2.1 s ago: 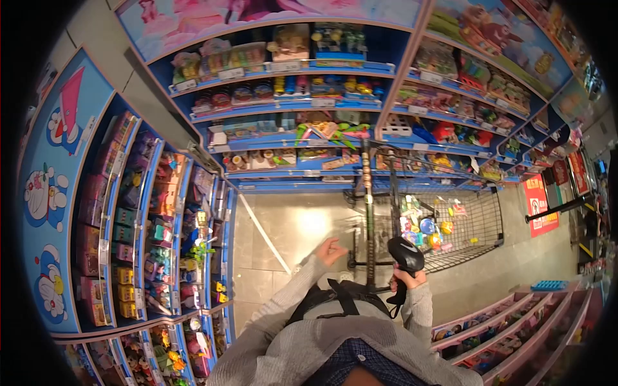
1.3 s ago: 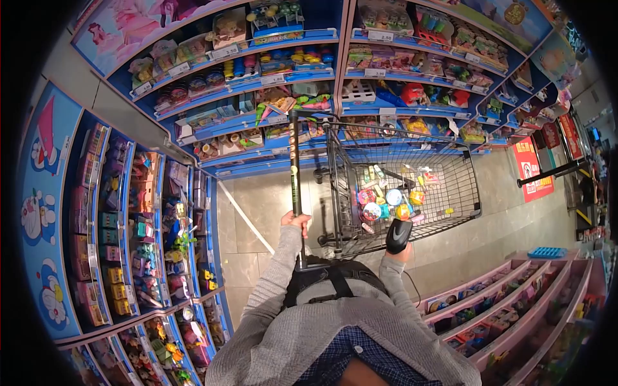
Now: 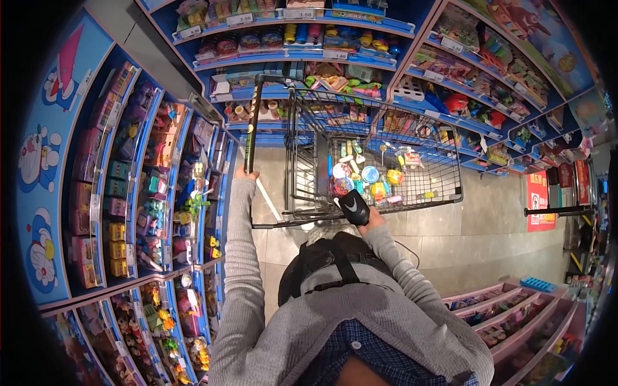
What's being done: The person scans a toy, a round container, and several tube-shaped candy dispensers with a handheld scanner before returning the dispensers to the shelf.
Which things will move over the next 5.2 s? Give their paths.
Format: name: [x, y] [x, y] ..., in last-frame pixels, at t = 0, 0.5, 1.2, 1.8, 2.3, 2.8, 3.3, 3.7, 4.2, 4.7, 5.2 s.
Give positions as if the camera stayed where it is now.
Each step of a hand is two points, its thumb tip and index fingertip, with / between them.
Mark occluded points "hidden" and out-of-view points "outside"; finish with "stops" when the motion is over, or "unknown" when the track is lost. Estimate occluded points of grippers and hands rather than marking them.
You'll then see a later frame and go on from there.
black wire shopping cart: [355, 162] [367, 149] [402, 120] [378, 142] [380, 151] [378, 146] [371, 138] [372, 145] [377, 164] stops
black handheld barcode scanner: [354, 207] [427, 195] [433, 183] [429, 181] [426, 181] [423, 180] [424, 181] [424, 180] [428, 189] stops
green light-up candy tube: hidden hidden hidden hidden hidden hidden hidden hidden [342, 207] [351, 223] [362, 223]
green candy tube: hidden hidden hidden hidden hidden hidden hidden hidden [335, 193] [343, 210] [356, 211]
left hand: [257, 172]/[251, 169] [251, 177]/[239, 170] [252, 169]/[231, 163] [354, 152]/[334, 147] [358, 150]/[338, 150] [353, 155]/[340, 145] [359, 190]/[350, 185] [374, 176]/[366, 175] [346, 194]/[332, 191] [353, 213]/[341, 208] [365, 213]/[353, 207]
right hand: [360, 224]/[364, 211] [422, 206]/[430, 199] [437, 191]/[439, 175] [432, 184]/[437, 176] [430, 183]/[434, 176] [429, 183]/[432, 174] [429, 186]/[431, 175] [432, 192]/[433, 178] [436, 200]/[436, 186] [436, 201]/[436, 192] [437, 199]/[441, 191]

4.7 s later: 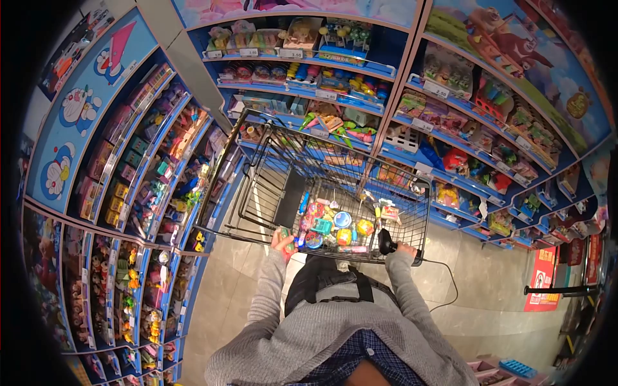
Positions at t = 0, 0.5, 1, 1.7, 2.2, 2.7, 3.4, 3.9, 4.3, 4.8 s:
black wire shopping cart: [326, 201] [331, 203] [329, 207] [345, 214] [357, 216] [348, 221] [183, 204] [184, 200] [197, 187] [252, 146]
black handheld barcode scanner: [386, 242] [392, 240] [397, 242] [416, 248] [433, 250] [448, 226] [244, 217] [227, 215] [237, 223] [258, 222]
green light-up candy tube: [289, 246] [299, 250] [302, 243] [304, 217] [289, 224] [250, 233] [189, 219] [162, 229] [177, 202] [213, 149]
green candy tube: [284, 233] [296, 237] hidden hidden hidden hidden hidden hidden hidden hidden
left hand: [291, 237]/[285, 231] [303, 242]/[296, 234] [301, 230]/[301, 233] [296, 202]/[301, 206] [280, 208]/[286, 212] [240, 221]/[244, 221] [185, 207]/[186, 208] [159, 219]/[160, 220] [175, 190]/[177, 191] [216, 138]/[218, 141]
right hand: [394, 253]/[397, 245] [397, 253]/[406, 245] [409, 256]/[412, 248] [423, 263]/[427, 254] [442, 264]/[444, 254] [430, 244]/[436, 239] [234, 233]/[245, 228] [230, 234]/[234, 223] [241, 241]/[245, 228] [251, 240]/[261, 234]

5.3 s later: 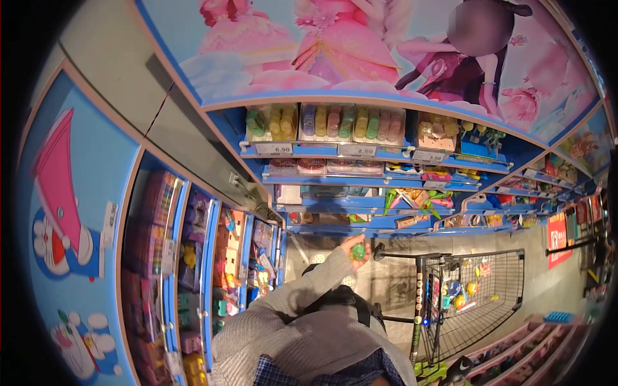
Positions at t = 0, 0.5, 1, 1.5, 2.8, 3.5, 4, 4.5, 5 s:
black wire shopping cart: [464, 299] [472, 246] stops
black handheld barcode scanner: [458, 370] [404, 285] [314, 228] [347, 236] [364, 151] [366, 182] [366, 183] [373, 178] [393, 166]
green light-up candy tube: [358, 252] [335, 242] hidden hidden [350, 202] [333, 186] [346, 195] [353, 201] [359, 184]
green candy tube: hidden [340, 223] hidden hidden hidden [331, 209] [345, 218] [337, 211] [338, 212]
yellow candy tube: hidden hidden hidden hidden [335, 221] [336, 210] [337, 202] [328, 198] [330, 198]
left hand: [363, 235]/[361, 241] [344, 227]/[344, 220] [317, 209]/[316, 203] [344, 203]/[347, 201] [342, 195]/[361, 197] [328, 189]/[335, 177] [350, 199]/[351, 191] [338, 191]/[342, 185] [341, 197]/[342, 192]
right hand: [413, 361]/[420, 360] [371, 291]/[383, 288] [321, 232]/[324, 218] [356, 226]/[357, 215] [354, 178]/[357, 167] [367, 212]/[361, 193] [353, 209]/[356, 183] [365, 207]/[364, 180] [372, 186]/[381, 170]

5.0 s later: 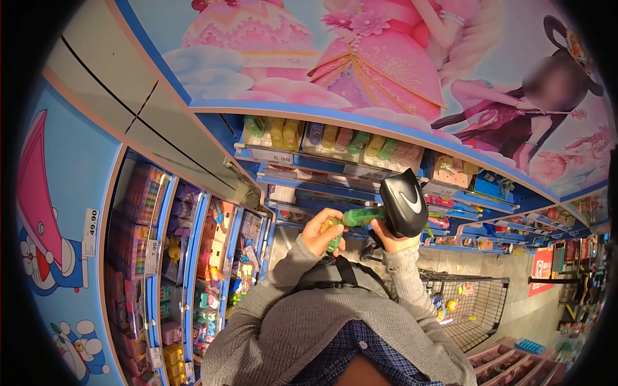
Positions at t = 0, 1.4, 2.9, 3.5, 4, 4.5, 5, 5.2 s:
black handheld barcode scanner: [404, 204] [343, 142] [348, 203] [366, 205] [359, 215] [346, 233] [369, 216] [377, 212]
green light-up candy tube: [362, 216] hidden [357, 147] stops
green candy tube: [334, 241] [319, 245] [316, 230] [327, 231] [323, 222] [322, 212] [336, 223] [347, 229]
yellow candy tube: [328, 225] [310, 235] [307, 225] [314, 228] [311, 223] [307, 221] [318, 228] [330, 239]
left hand: [340, 226]/[343, 219] [325, 234]/[326, 226] [318, 228]/[318, 207] [328, 232]/[329, 211] [321, 228]/[321, 207] [325, 227]/[314, 202] [334, 236]/[329, 212] [345, 244]/[344, 224]
right hand: [376, 222]/[389, 204] [359, 161]/[367, 142] [338, 225]/[344, 210] [343, 226]/[349, 215] [344, 236]/[351, 216] [342, 258]/[344, 241] [346, 236]/[356, 219] [348, 232]/[360, 216]

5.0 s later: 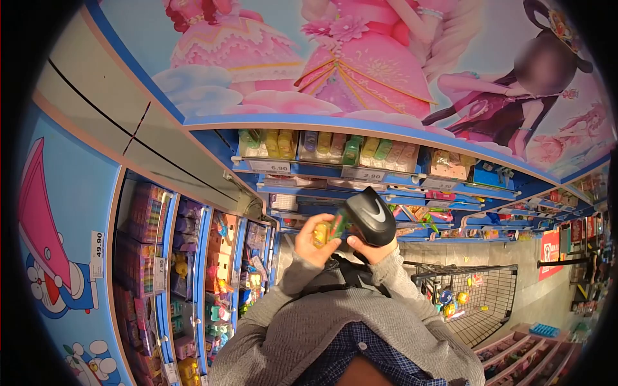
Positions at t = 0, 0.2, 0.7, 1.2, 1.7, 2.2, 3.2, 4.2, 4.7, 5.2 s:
black handheld barcode scanner: [370, 217] [377, 212] [378, 213] [373, 216] [375, 218] [380, 218] [378, 218] [373, 218] [382, 224] [379, 223]
green candy tube: [338, 227] [348, 232] [355, 244] [354, 248] [355, 251] [356, 251] [355, 249] [316, 225] [251, 146] [246, 145]
yellow candy tube: [321, 234] [333, 243] [321, 237] [324, 234] [287, 348] [303, 374] [295, 375] [286, 219] hidden hidden
left hand: [337, 240]/[329, 217] [348, 247]/[345, 227] [339, 236]/[332, 231] [337, 234]/[340, 226] [321, 369]/outside outside outside [313, 225]/[310, 209] [244, 154]/[247, 141] [239, 158]/[245, 138]
right hand: [348, 239]/[357, 221] [350, 235]/[361, 218] [359, 242]/[365, 218] [358, 245]/[360, 221] [361, 247]/[359, 222] [364, 246]/[364, 219] [363, 245]/[363, 217] [352, 247]/[352, 224] [361, 248]/[362, 228] [359, 248]/[360, 228]

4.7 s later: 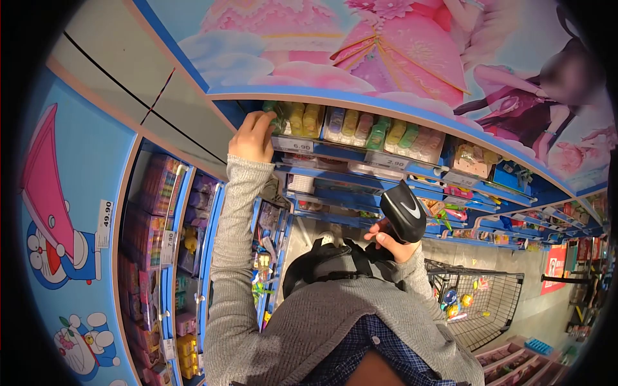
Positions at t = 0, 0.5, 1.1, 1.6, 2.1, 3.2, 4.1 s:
black handheld barcode scanner: [403, 212] [400, 211] [408, 213] [413, 212] [411, 213] [377, 219] [367, 220]
yellow candy tube: hidden hidden hidden hidden hidden [333, 182] [337, 195]
left hand: [267, 129]/[272, 116] [261, 133]/[269, 113] [373, 140]/[370, 126] [381, 136]/[382, 117] [382, 140]/[377, 121] [326, 166]/[334, 158] [328, 185]/[333, 184]
right hand: [380, 235]/[382, 215] [378, 234]/[380, 215] [385, 234]/[388, 216] [389, 234]/[393, 218] [388, 233]/[391, 219] [369, 252]/[370, 237] [361, 250]/[363, 236]

